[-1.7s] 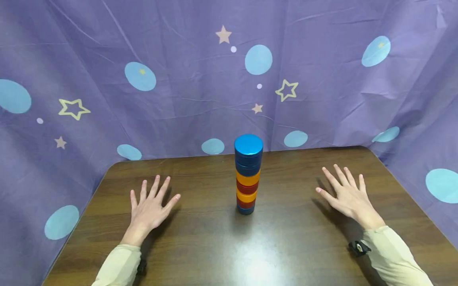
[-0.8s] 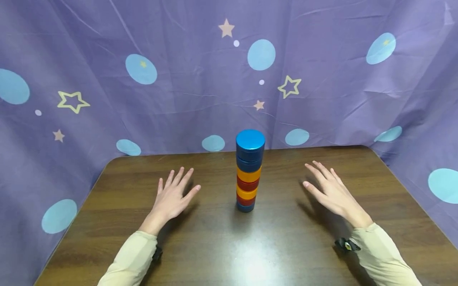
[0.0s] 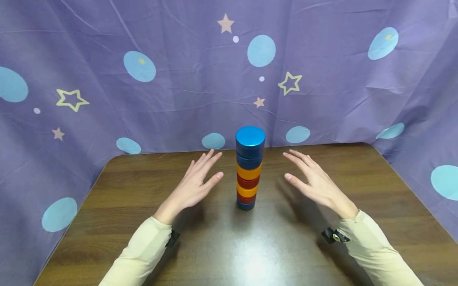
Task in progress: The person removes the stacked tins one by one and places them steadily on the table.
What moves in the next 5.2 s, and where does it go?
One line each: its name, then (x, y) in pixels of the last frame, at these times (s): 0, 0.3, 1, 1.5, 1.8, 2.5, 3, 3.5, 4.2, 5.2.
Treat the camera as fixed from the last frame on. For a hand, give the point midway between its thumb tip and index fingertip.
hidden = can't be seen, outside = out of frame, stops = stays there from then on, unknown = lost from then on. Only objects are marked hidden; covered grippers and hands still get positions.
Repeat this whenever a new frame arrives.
blue round tin: (250, 141) (250, 141) (250, 141) (250, 141) (251, 141) (273, 131) (282, 134) (284, 139) (279, 148) (270, 157)
left hand: (217, 164) (225, 157) (239, 151) (248, 150) stops
right hand: (280, 165) (275, 161) (262, 139) (248, 136) (246, 136) (271, 126) (280, 130) (280, 135) (274, 144) (265, 155)

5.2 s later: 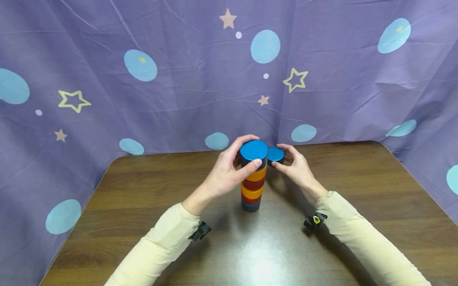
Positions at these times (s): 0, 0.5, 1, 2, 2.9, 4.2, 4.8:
left hand: (254, 150) (255, 150) (255, 150) (257, 153) (254, 157) (256, 162) (256, 162)
right hand: (270, 154) (267, 157) (264, 161) (264, 160) (278, 157) (255, 150) unknown

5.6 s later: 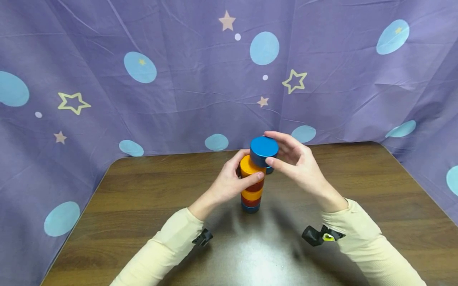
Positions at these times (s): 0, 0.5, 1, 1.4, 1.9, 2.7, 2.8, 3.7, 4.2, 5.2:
blue round tin: (264, 152) (274, 150) (280, 151) (280, 158) (278, 169) (284, 167) (286, 167) (294, 164) (294, 164) (284, 162)
right hand: (261, 147) (272, 144) (278, 146) (278, 154) (275, 165) (282, 164) (282, 164) (291, 161) (290, 160) (281, 161)

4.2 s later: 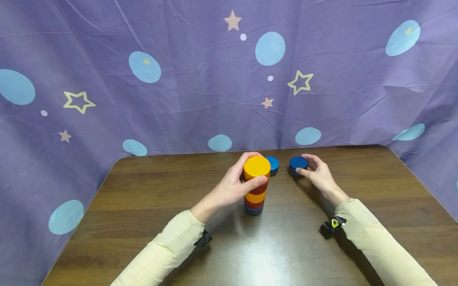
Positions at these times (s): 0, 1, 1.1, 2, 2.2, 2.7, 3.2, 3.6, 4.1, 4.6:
blue round tin: (298, 166) (288, 164) stops
right hand: (294, 162) (285, 162) (284, 162) (284, 162) (287, 161) (293, 161) (295, 165) (294, 168) (291, 170) (277, 169)

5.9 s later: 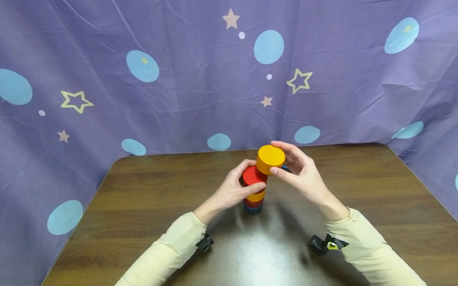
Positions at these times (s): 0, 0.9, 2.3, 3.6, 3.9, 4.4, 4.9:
orange round tin: (270, 160) (289, 166) (304, 170) (308, 167) (304, 164) stops
right hand: (267, 157) (285, 164) (299, 167) (305, 164) (301, 162) stops

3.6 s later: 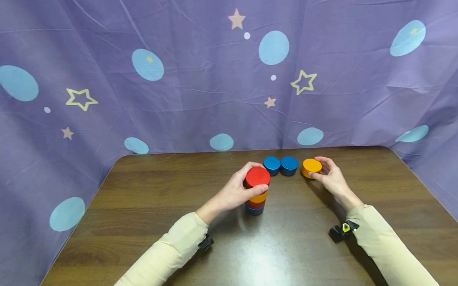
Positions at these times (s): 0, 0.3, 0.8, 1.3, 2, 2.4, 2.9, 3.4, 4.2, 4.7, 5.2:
red round tin: (258, 180) (258, 180) (258, 180) (258, 180) (258, 180) (258, 180) (258, 180) (258, 180) (258, 181) (259, 182) (269, 178)
left hand: (261, 178) (260, 178) (260, 178) (261, 179) (261, 180) (261, 182) (261, 188) stops
right hand: (307, 165) (304, 164) (302, 164) (303, 163) (294, 167) (281, 173) (271, 179) (261, 181) (251, 177) (253, 178) (263, 175)

